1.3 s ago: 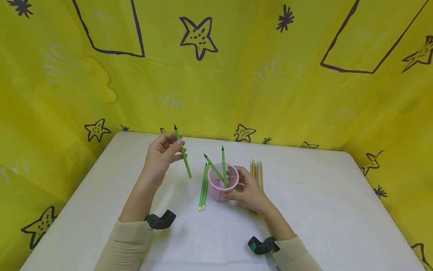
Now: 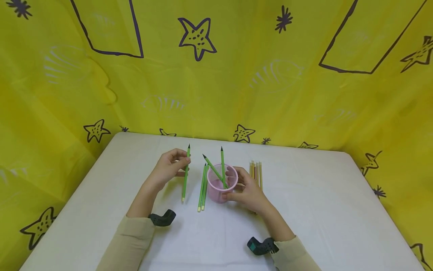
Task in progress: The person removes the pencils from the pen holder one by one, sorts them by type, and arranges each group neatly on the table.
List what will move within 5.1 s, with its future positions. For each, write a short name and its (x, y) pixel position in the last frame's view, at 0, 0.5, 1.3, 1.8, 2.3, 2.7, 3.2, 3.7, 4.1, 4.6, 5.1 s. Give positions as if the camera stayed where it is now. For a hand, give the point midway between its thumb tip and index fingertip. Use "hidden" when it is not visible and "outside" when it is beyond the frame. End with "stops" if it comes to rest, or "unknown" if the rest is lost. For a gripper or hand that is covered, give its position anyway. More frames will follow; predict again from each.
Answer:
green pencil: (186, 174) (189, 179) (199, 187) stops
green pencil: (214, 171) (214, 171) (214, 171) (214, 171) (214, 171) (214, 171) (214, 170) (212, 170) (208, 167) (202, 161) (198, 156)
left hand: (194, 159) (196, 165) (197, 166) (199, 164) (206, 162) (214, 165) (214, 167) (214, 167) (208, 162) (200, 157) (198, 150)

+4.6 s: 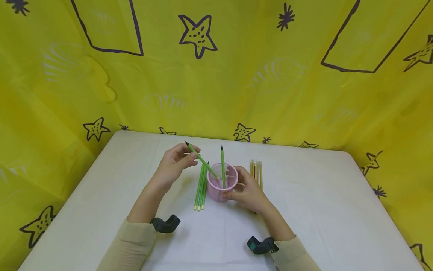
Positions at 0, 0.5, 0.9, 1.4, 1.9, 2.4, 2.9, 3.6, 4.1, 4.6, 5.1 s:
green pencil: (202, 160) (198, 156) (193, 153) (189, 155) (187, 158) (187, 165) (186, 171) (188, 176) (188, 178) (196, 183) (196, 183)
left hand: (200, 156) (198, 150) (192, 144) (191, 144) (190, 145) (193, 151) (193, 156) (194, 161) (194, 163) (194, 161) (206, 157)

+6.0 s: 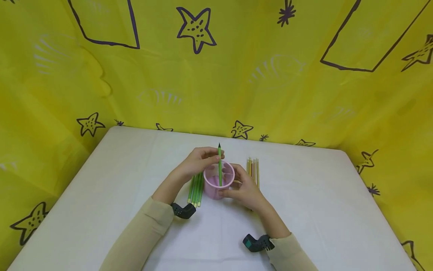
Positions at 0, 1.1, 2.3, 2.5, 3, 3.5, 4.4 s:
green pencil: (220, 165) (197, 151) (181, 150) (180, 150) (179, 158) (177, 166) (181, 178)
left hand: (226, 157) (198, 142) (185, 140) (184, 140) (185, 144) (184, 151) (190, 161)

